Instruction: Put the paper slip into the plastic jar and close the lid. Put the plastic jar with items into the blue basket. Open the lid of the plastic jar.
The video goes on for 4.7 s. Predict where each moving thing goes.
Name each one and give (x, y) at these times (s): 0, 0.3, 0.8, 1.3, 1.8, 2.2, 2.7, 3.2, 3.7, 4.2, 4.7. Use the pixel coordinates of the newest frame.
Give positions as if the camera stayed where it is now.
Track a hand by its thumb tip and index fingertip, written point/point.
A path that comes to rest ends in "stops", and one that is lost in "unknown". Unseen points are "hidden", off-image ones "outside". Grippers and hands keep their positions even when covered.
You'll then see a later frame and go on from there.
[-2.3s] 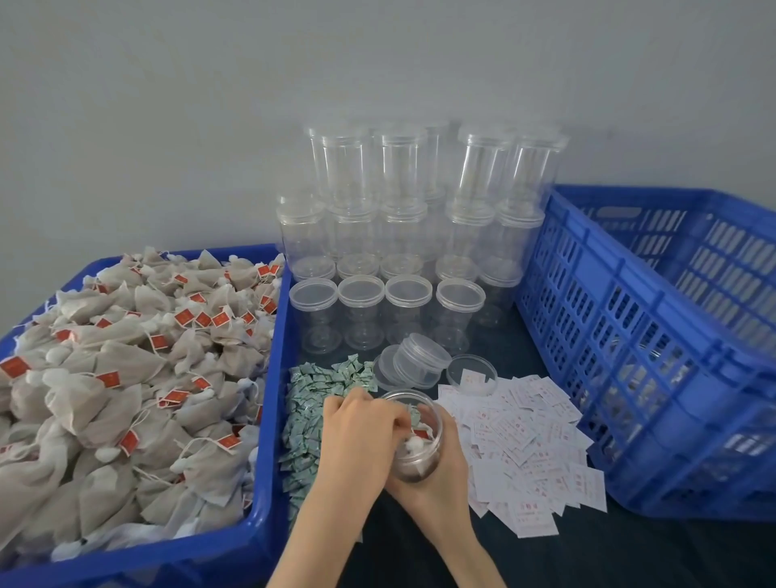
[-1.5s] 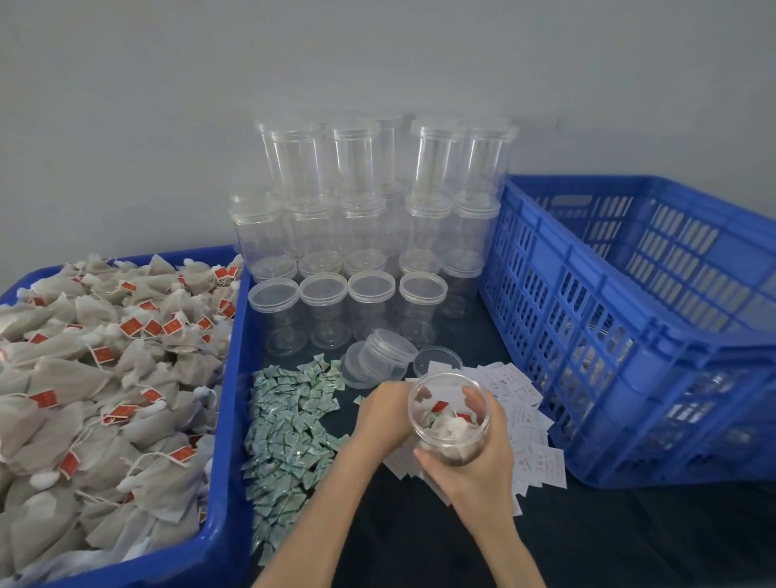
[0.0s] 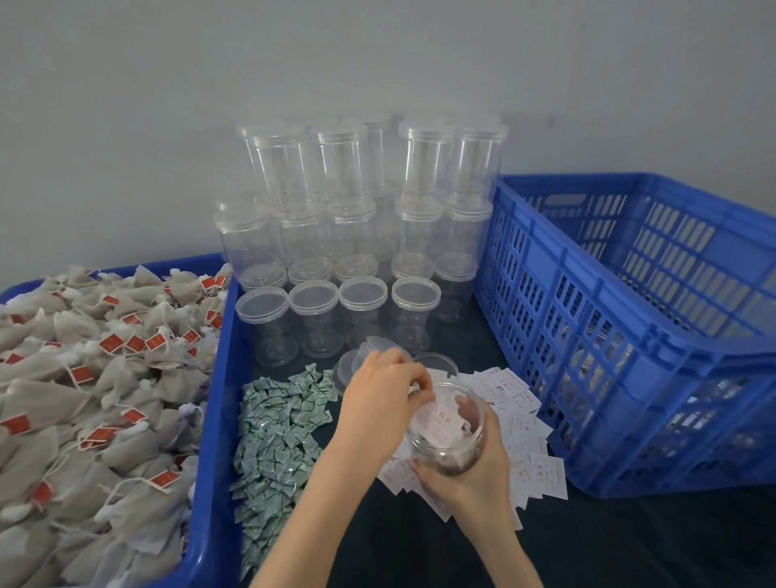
clear plastic jar: (446, 428) (442, 431) (447, 427) (460, 350) (538, 260) (706, 165) (748, 270) (702, 340) (704, 354) hidden hidden
white printed paper slip: (439, 419) (435, 431) (444, 404) hidden hidden hidden hidden hidden hidden hidden hidden
left hand: (434, 386)/(432, 388) (438, 394)/(437, 382) (450, 403)/(447, 404) (480, 353)/(431, 275) (590, 272)/(501, 175) (555, 268)/(584, 234) (548, 298)/(584, 281) (508, 298)/(539, 281) (498, 301)/(524, 283) (413, 310)/(430, 295) (379, 330)/(392, 317)
right hand: (408, 471)/(451, 401) (401, 469)/(448, 397) (402, 466)/(445, 398) (466, 367)/(476, 295) (498, 244)/(524, 171) (711, 105)/(759, 72) (721, 227)/outside (680, 342)/(685, 305) (672, 353)/(670, 300) (518, 243)/(509, 215) (405, 322)/(450, 287)

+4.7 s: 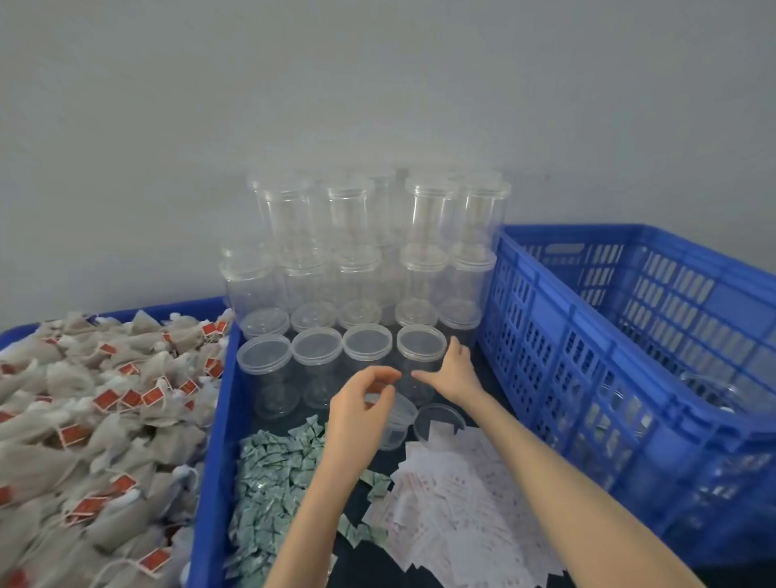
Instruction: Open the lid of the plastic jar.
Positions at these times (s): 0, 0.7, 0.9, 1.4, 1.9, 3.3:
clear plastic jar: (420, 365) (422, 363) (402, 391) (390, 398) (380, 403) (378, 417)
translucent round jar lid: (422, 342) (423, 337) (402, 360) (389, 368) (378, 374) (374, 398)
left hand: (387, 387)/(402, 376) (405, 378)/(387, 332) (423, 399)/(387, 316) (411, 388)/(380, 334) (413, 408)/(348, 336) (393, 420)/(359, 337)
right hand: (410, 373)/(455, 335) (402, 374)/(437, 325) (384, 406)/(402, 344) (351, 419)/(393, 357) (340, 418)/(388, 365) (343, 460)/(383, 382)

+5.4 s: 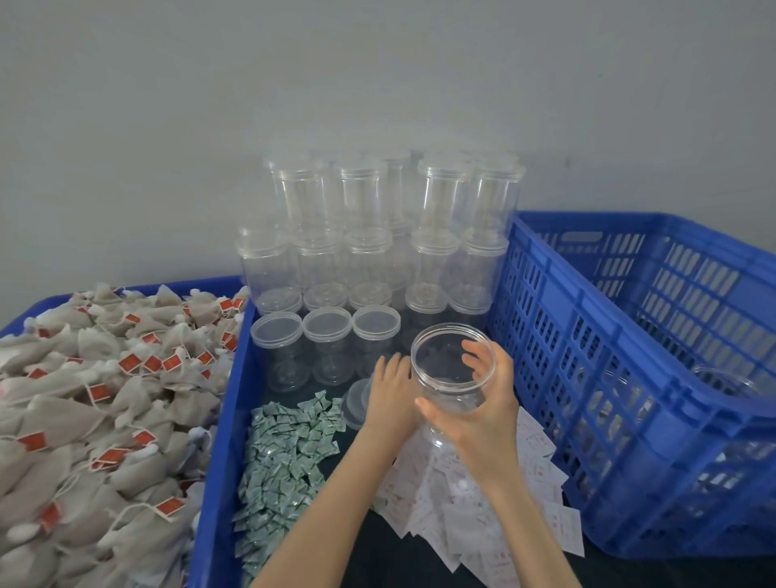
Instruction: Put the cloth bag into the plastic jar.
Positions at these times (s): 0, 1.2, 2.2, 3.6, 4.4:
clear plastic jar: (452, 382) (260, 450) (254, 459) (258, 449) (249, 451)
cloth tea bag with red tag: hidden hidden (250, 408) (269, 479) (255, 481)
left hand: (427, 386)/(419, 361) (199, 438)/(181, 412) (250, 388)/(248, 365) (122, 399)/(144, 384) (218, 365)/(221, 347)
right hand: (411, 403)/(465, 339) (225, 500)/(266, 407) (214, 496)/(259, 409) (220, 501)/(271, 405) (212, 502)/(254, 411)

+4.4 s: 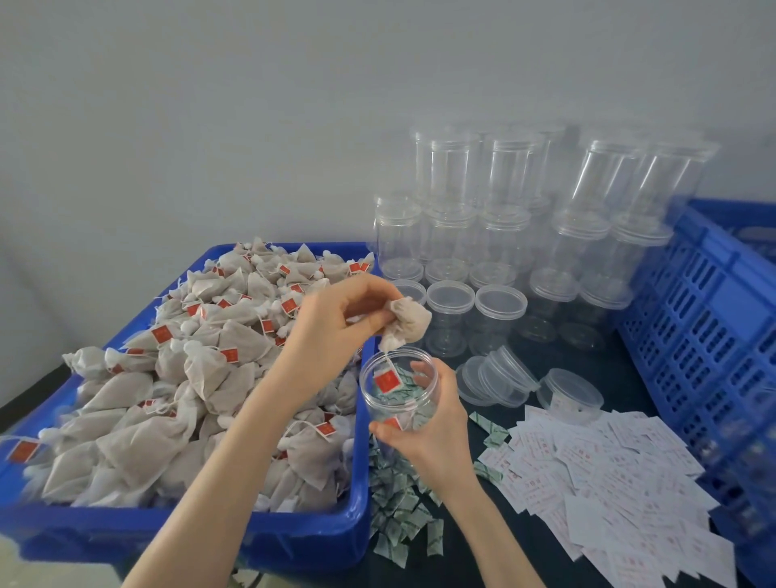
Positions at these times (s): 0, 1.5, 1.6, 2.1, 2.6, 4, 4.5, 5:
cloth tea bag with red tag: (406, 324) (410, 423) (409, 423) (410, 424) hidden hidden hidden hidden
cloth tea bag with red tag: hidden hidden hidden (333, 326) (413, 374) (411, 387) hidden hidden
cloth tea bag with red tag: hidden hidden hidden hidden hidden (343, 318) (410, 374) (420, 382)
left hand: (390, 314)/(406, 297) (295, 365)/(301, 362) (291, 357)/(296, 355) (328, 288)/(332, 284) (411, 340)/(411, 331) (338, 305)/(341, 306) (409, 375)/(417, 362) (398, 361)/(415, 364)

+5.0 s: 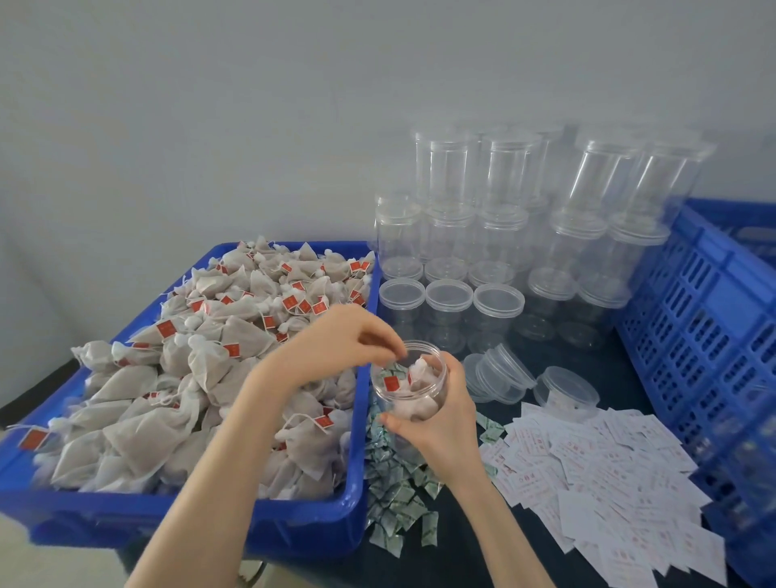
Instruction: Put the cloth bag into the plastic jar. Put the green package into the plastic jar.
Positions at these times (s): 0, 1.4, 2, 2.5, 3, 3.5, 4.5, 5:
clear plastic jar: (410, 386) (422, 386) (437, 397) (493, 392) (537, 405) (517, 415) (547, 433) (614, 441)
cloth tea bag with red tag: hidden (427, 366) (465, 380) (498, 392) (540, 407) (521, 417) (553, 428) (623, 439)
small green packet: hidden hidden hidden hidden hidden hidden (559, 398) (599, 448)
left hand: (394, 356)/(410, 359) (430, 362)/(430, 351) (436, 380)/(443, 385) (429, 344)/(444, 336) (429, 427)/(434, 421) (444, 378)/(445, 374) (540, 384)/(558, 387) (546, 447)/(539, 442)
right hand: (377, 423)/(417, 357) (385, 422)/(430, 355) (395, 427)/(443, 356) (457, 427)/(502, 364) (500, 434)/(544, 379) (483, 451)/(526, 388) (507, 461)/(557, 398) (565, 466)/(630, 416)

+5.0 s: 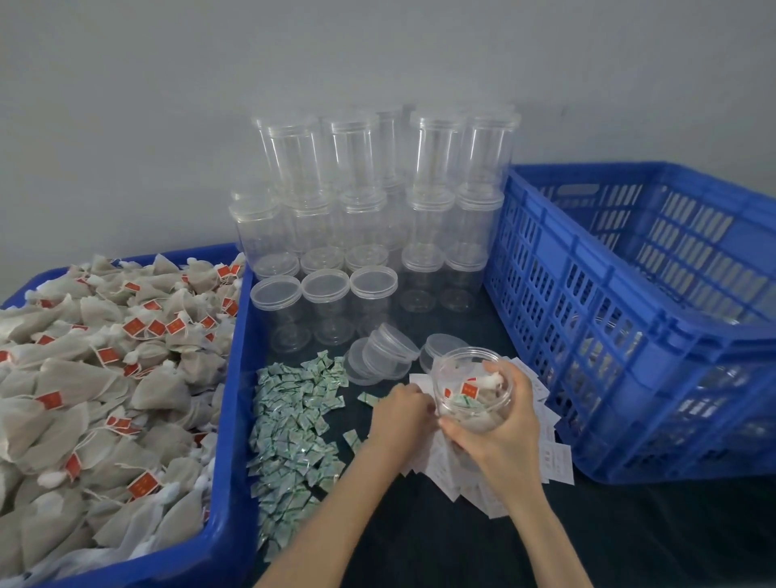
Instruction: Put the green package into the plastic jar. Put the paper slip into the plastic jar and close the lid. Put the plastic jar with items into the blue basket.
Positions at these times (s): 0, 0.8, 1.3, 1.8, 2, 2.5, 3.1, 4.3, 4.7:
clear plastic jar: (472, 392) (463, 397) (449, 399) (447, 390) (436, 389) (434, 356) (542, 235) (584, 260) hidden
white printed paper slip: hidden (405, 360) (447, 394) (445, 392) (434, 383) (438, 356) hidden hidden hidden
left hand: (430, 411)/(425, 407) (388, 351)/(397, 349) (431, 375)/(443, 374) (457, 407)/(436, 331) (454, 419)/(425, 335) (441, 393)/(417, 307) (512, 286)/(466, 230) (502, 336)/(526, 333) (494, 339)/(518, 336)
right hand: (436, 426)/(480, 366) (428, 435)/(471, 376) (413, 433)/(452, 370) (416, 431)/(454, 369) (411, 436)/(439, 362) (409, 368)/(440, 304) (545, 169)/(564, 159) (563, 249)/(598, 249) unknown

